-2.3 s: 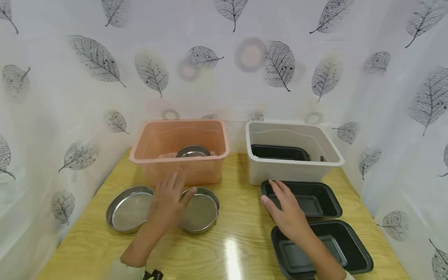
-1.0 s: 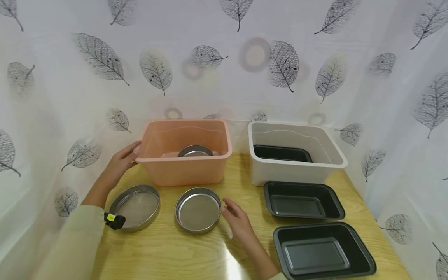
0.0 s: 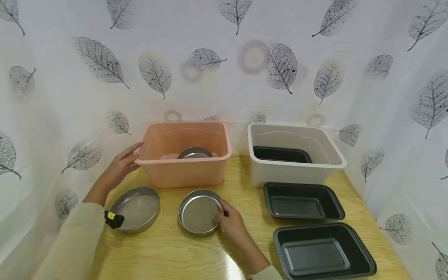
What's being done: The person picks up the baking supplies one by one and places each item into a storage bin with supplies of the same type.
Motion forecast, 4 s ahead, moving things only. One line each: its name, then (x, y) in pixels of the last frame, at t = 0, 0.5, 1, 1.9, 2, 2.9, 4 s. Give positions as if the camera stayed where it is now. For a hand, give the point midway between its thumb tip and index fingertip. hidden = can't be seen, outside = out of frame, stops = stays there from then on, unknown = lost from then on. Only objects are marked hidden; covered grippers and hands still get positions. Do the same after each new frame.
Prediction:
round silver cake pan: (201, 212) (204, 209) (204, 205) (205, 170) (205, 164) (195, 138) (189, 142)
right hand: (216, 205) (221, 204) (222, 200) (225, 165) (225, 161) (213, 133) (201, 132)

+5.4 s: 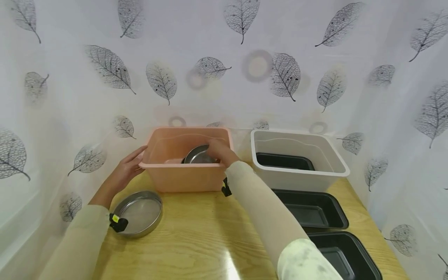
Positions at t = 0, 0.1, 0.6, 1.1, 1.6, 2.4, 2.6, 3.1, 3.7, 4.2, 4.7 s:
round silver cake pan: (138, 214) (138, 214) (138, 214) (138, 214) (138, 214) (138, 213) (137, 213) (139, 213) (144, 214) (151, 214) (161, 211)
right hand: (205, 145) (204, 142) (191, 133) (165, 152) (152, 183) (153, 201) (153, 205) (153, 205) (158, 203) (167, 202) (178, 198)

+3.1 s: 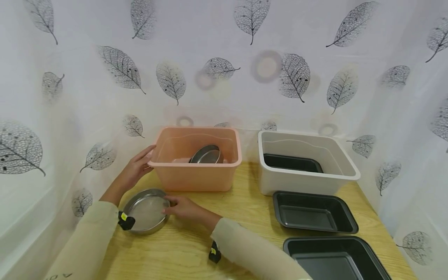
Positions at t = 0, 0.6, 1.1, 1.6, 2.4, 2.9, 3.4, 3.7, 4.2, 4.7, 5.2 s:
round silver cake pan: (147, 211) (152, 212) (159, 213) (169, 210) (177, 199) (184, 170) (197, 146) (202, 140) (203, 143) (202, 146) (202, 151)
right hand: (161, 204) (166, 202) (174, 201) (185, 197) (196, 185) (205, 160) (215, 137) (219, 131) (215, 134) (212, 136) (210, 142)

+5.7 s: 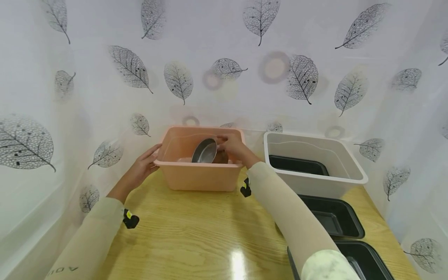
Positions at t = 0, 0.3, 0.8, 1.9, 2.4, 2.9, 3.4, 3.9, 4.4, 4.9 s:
left hand: (158, 148) (158, 148) (158, 148) (154, 153) (154, 172) (189, 194) (225, 201) (249, 195) (268, 195) (279, 195)
right hand: (216, 141) (216, 138) (221, 139) (297, 140) (336, 147) (358, 158) (361, 171) stops

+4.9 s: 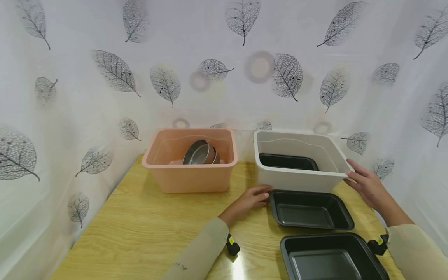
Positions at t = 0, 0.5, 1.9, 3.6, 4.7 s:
black rectangular loaf pan: (311, 210) (312, 210) (307, 207) (305, 160) (301, 148)
left hand: (270, 192) (279, 194) (275, 190) (266, 144) (272, 132)

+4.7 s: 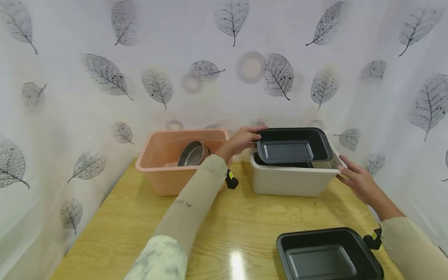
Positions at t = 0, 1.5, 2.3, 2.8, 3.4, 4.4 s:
black rectangular loaf pan: (293, 146) (286, 156) (286, 162) stops
left hand: (265, 131) (272, 139) (280, 141) (282, 156) (285, 193) (290, 238)

